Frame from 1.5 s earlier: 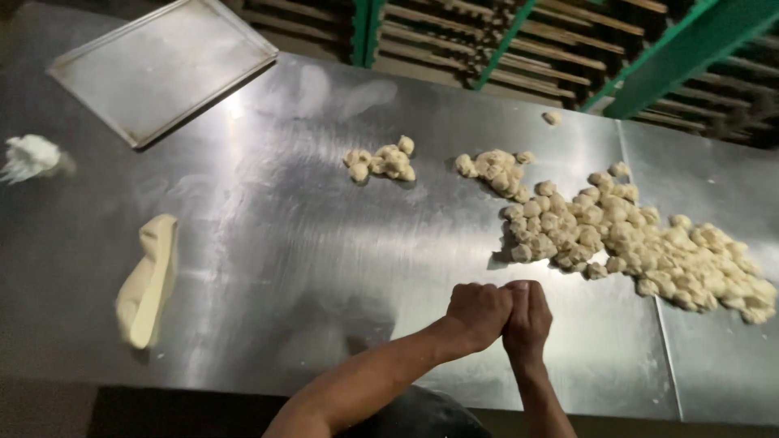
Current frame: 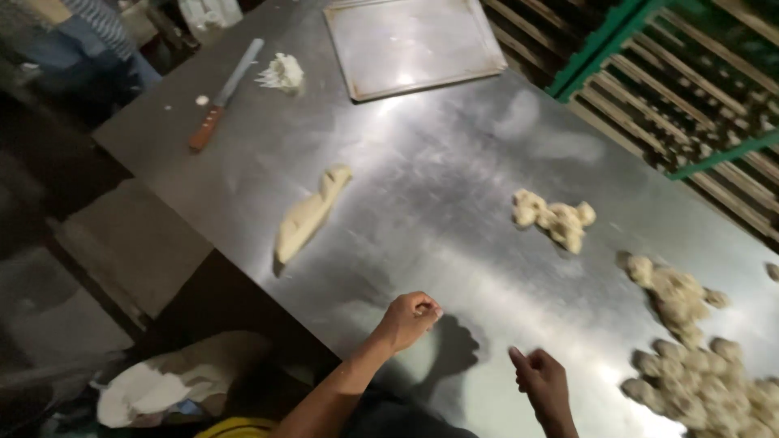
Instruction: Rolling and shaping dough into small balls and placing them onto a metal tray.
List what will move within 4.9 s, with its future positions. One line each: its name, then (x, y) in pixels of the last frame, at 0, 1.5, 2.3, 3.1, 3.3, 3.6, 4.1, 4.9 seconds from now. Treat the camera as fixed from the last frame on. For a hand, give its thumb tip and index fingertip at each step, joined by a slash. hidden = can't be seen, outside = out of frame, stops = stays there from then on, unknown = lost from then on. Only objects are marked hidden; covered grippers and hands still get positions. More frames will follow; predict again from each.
long strip of dough: (309, 218) (631, 365) (667, 359) (618, 355) (618, 357) (619, 356) (587, 371) (629, 331)
left hand: (439, 310)/(436, 312) (538, 362)/(570, 341) (511, 350)/(516, 311) (475, 378)/(473, 337) (478, 368)/(472, 329) (508, 357)/(507, 325) (551, 425)/(553, 372) (591, 351)/(576, 300)
right hand: (512, 349)/(518, 363) outside/(690, 422) (579, 411)/(607, 385) (617, 434)/(631, 423) (618, 436)/(632, 423) outside/(621, 428) outside outside

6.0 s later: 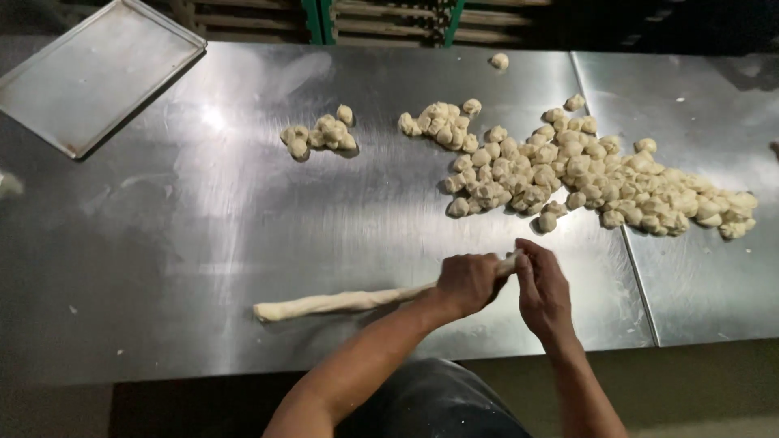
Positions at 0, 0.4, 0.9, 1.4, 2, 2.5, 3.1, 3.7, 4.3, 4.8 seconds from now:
long strip of dough: (387, 297) (374, 280) (323, 296) (337, 276) (305, 307) (356, 280) (323, 309) (325, 275) (333, 272) (374, 228)
left hand: (508, 275)/(497, 275) (507, 239)/(501, 244) (423, 241)/(438, 188) (448, 240)/(446, 242) (395, 235)/(397, 195) (458, 232)/(454, 234) (400, 250)/(392, 225) (399, 221)/(396, 224) (397, 234)/(392, 225) (433, 193)/(429, 200)
right hand: (523, 257)/(520, 247) (526, 229)/(514, 246) (448, 234)/(450, 211) (456, 208)/(450, 219) (412, 222)/(411, 198) (469, 200)/(461, 213) (403, 250)/(398, 232) (403, 207)/(405, 221) (406, 221)/(405, 211) (445, 176)/(444, 193)

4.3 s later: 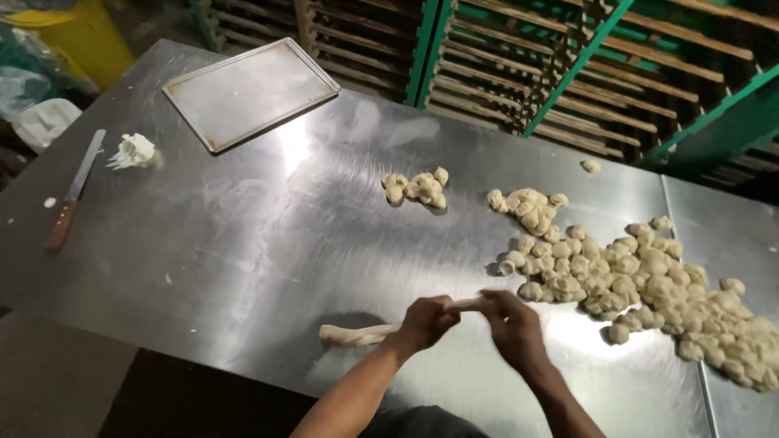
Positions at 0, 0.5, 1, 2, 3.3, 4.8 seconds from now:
long strip of dough: (392, 331) (444, 301) (406, 306) (440, 316) (443, 305) (509, 254)
left hand: (464, 315)/(461, 304) (514, 288)/(506, 292) (488, 283)/(499, 249) (446, 277)/(450, 259) (447, 284)/(451, 243) (514, 269)/(509, 259)
right hand: (480, 307)/(481, 297) (530, 276)/(522, 290) (501, 286)/(503, 270) (486, 304)/(492, 304) (481, 275)/(482, 260) (540, 258)/(542, 240)

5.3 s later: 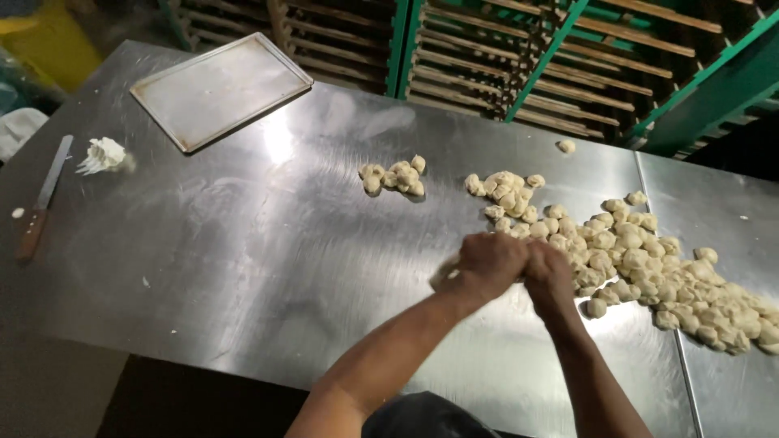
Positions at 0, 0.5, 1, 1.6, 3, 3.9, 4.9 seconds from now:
long strip of dough: (448, 273) (474, 252) (449, 282) hidden hidden hidden hidden
left hand: (514, 252)/(512, 256) (469, 254)/(476, 220) (510, 269)/(507, 271) (424, 265)/(421, 233) (460, 272)/(461, 240) (482, 297)/(477, 296) (467, 340)/(459, 321)
right hand: (538, 244)/(525, 260) (480, 264)/(484, 243) (526, 244)/(511, 248) (455, 277)/(465, 272) (462, 268)/(461, 254) (500, 265)/(494, 279) (468, 325)/(472, 322)

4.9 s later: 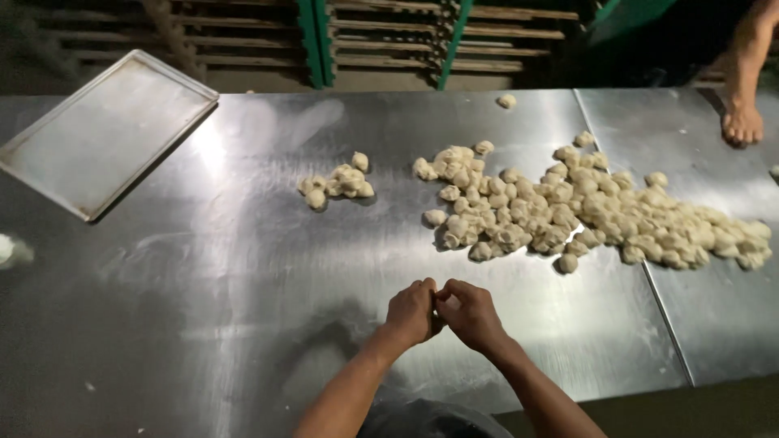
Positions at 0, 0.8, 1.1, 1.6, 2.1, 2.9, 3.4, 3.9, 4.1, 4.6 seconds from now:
small dough ball: hidden (360, 322) (362, 345) (380, 326) (440, 290) hidden hidden hidden hidden hidden
small dough ball: hidden (466, 343) (457, 341) (452, 348) (554, 306) hidden hidden hidden hidden hidden
clump of dough balls: (509, 234) (509, 234) (509, 234) (509, 234) (509, 234) (509, 234) (520, 214) (554, 116) (544, 121) (544, 121)
clump of dough balls: hidden hidden hidden hidden hidden hidden (578, 190) (578, 190) (578, 190) (550, 202)
left hand: (441, 312)/(430, 297) (366, 314)/(363, 312) (373, 314)/(365, 332) (389, 326)/(388, 318) (439, 269)/(445, 288) (471, 222)/(462, 236) (506, 203)/(503, 208) (524, 130)/(503, 132) (512, 204)/(507, 214) (521, 204)/(519, 212)
right hand: (438, 301)/(442, 297) (444, 344)/(451, 346) (439, 327)/(450, 353) (445, 347)/(444, 343) (563, 283)/(550, 296) (591, 240)/(578, 239) (541, 206)/(532, 213) (608, 140)/(600, 141) (599, 217)/(587, 219) (563, 200)/(557, 204)

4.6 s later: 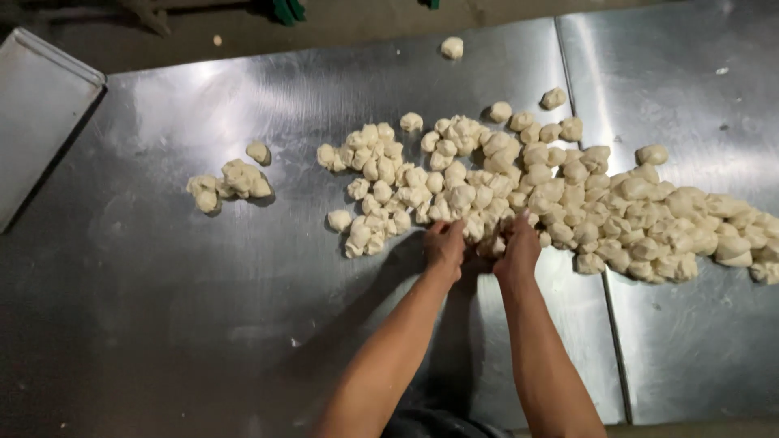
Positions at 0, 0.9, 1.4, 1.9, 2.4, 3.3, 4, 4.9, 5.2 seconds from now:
clump of dough balls: (486, 234) (565, 159) (565, 159) (565, 159) hidden hidden hidden hidden hidden
clump of dough balls: (370, 227) (371, 237) (385, 192) (387, 226) stops
left hand: (461, 219)/(458, 228) (349, 225)/(338, 228) (377, 182)/(370, 180) (334, 273)/(332, 276) outside outside outside outside outside
right hand: (518, 213)/(512, 215) (483, 255)/(476, 254) (406, 179)/(400, 180) (506, 274)/(501, 270) (392, 341)/(389, 338) (39, 374)/(15, 357) outside (90, 371)/(66, 362) (202, 373)/(185, 362)

